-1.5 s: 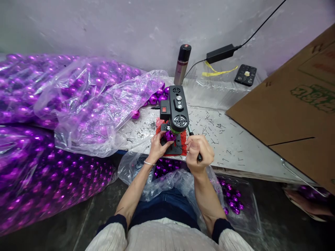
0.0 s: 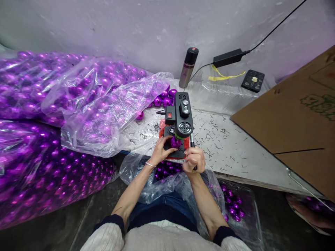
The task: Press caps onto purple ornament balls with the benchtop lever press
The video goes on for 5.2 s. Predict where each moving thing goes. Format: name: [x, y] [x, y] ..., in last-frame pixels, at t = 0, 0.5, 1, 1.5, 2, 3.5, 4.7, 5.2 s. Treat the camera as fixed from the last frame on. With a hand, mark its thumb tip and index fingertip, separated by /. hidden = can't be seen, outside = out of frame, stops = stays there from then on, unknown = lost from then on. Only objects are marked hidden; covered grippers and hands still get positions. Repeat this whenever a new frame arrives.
press lever with black handle: [193, 153] [203, 153] [198, 154] [198, 154] [203, 151] [194, 153] [199, 153] [198, 154]
purple ornament ball: [175, 142] [176, 143] [169, 172] hidden hidden hidden hidden hidden
purple ornament ball: [139, 116] [139, 116] [139, 116] [143, 115] [167, 134] [176, 141] [167, 190] hidden
left hand: [177, 149]/[173, 137] [177, 148]/[172, 137] [164, 150]/[159, 135] [148, 113]/[144, 113] [170, 136]/[165, 130] [178, 149]/[174, 137] [148, 126]/[144, 119] unknown
right hand: [191, 159]/[185, 159] [199, 147]/[191, 156] [195, 151]/[189, 159] [195, 150]/[189, 159] [200, 143]/[194, 155] [193, 159]/[185, 160] [195, 150]/[190, 160] [195, 150]/[190, 160]

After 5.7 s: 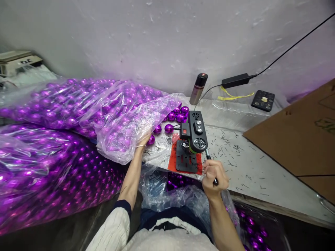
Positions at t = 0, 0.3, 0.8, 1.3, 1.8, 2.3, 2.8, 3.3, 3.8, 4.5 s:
press lever with black handle: [212, 171] [212, 170] [212, 171] [213, 170] [214, 170] [214, 171] [213, 171] [207, 168] [204, 169] [211, 171]
purple ornament ball: [150, 140] [155, 150] [154, 149] [165, 150] [185, 153] [189, 155] [189, 155] [189, 154] [189, 155] [189, 185]
right hand: [208, 166]/[204, 175] [208, 167]/[204, 175] [209, 168]/[204, 175] [209, 166]/[204, 174] [209, 165]/[205, 172] [209, 166]/[204, 173] [209, 168]/[204, 173] [206, 174]/[199, 175] [203, 175]/[196, 175] [207, 168]/[201, 174]

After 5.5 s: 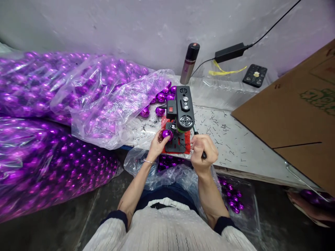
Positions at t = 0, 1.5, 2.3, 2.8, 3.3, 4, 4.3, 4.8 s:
press lever with black handle: [200, 146] [193, 148] [198, 149] [197, 148] [196, 149] [201, 146] stops
purple ornament ball: [167, 135] [177, 137] [176, 137] [168, 172] hidden hidden hidden hidden
purple ornament ball: [145, 112] [145, 112] [145, 112] [145, 112] [148, 115] [161, 127] [171, 135] [176, 138]
left hand: [170, 135]/[166, 129] [181, 143]/[175, 132] [181, 143]/[175, 132] [158, 134]/[149, 123] [151, 116]/[147, 112] [162, 127]/[161, 124] [175, 139]/[170, 129] [181, 144]/[176, 131]
right hand: [196, 141]/[190, 150] [191, 153]/[185, 154] [193, 146]/[188, 151] [192, 147]/[188, 153] [192, 147]/[187, 153] [197, 140]/[192, 149] [198, 137]/[193, 147] [196, 141]/[191, 148]

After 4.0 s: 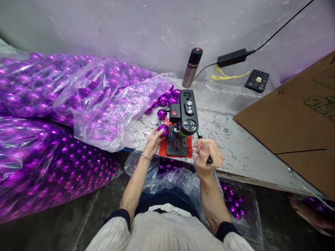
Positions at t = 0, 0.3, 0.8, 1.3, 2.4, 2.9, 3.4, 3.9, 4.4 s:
press lever with black handle: [205, 151] [206, 149] [205, 151] [197, 152] [200, 152] [196, 152] [194, 153] [206, 151] [202, 151]
purple ornament ball: [163, 130] [174, 138] [178, 141] [179, 141] [179, 141] [179, 141] [179, 141] [179, 142] [171, 173]
left hand: [164, 129]/[163, 127] [177, 142]/[172, 132] [183, 148]/[178, 134] [183, 148]/[178, 135] [183, 148]/[178, 134] [183, 148]/[178, 135] [183, 147]/[178, 134] [183, 149]/[177, 135] [173, 157]/[170, 145]
right hand: [201, 145]/[196, 154] [202, 142]/[196, 152] [200, 146]/[194, 153] [195, 156]/[188, 158] [198, 153]/[191, 157] [196, 155]/[188, 159] [192, 157]/[186, 159] [204, 145]/[196, 155] [199, 148]/[193, 157]

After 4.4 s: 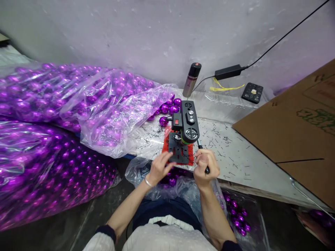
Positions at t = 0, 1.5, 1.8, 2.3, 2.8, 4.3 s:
purple ornament ball: [163, 121] [179, 148] [180, 148] [180, 148] [180, 148] hidden
left hand: [174, 164]/[171, 152] [182, 152]/[177, 142] [184, 153]/[178, 141] [184, 153]/[178, 142] [183, 153]/[178, 142] [155, 118]/[151, 113]
right hand: [201, 155]/[195, 164] [203, 153]/[195, 161] [202, 155]/[194, 162] [196, 163]/[190, 165] [197, 166]/[190, 166] [198, 157]/[193, 164]

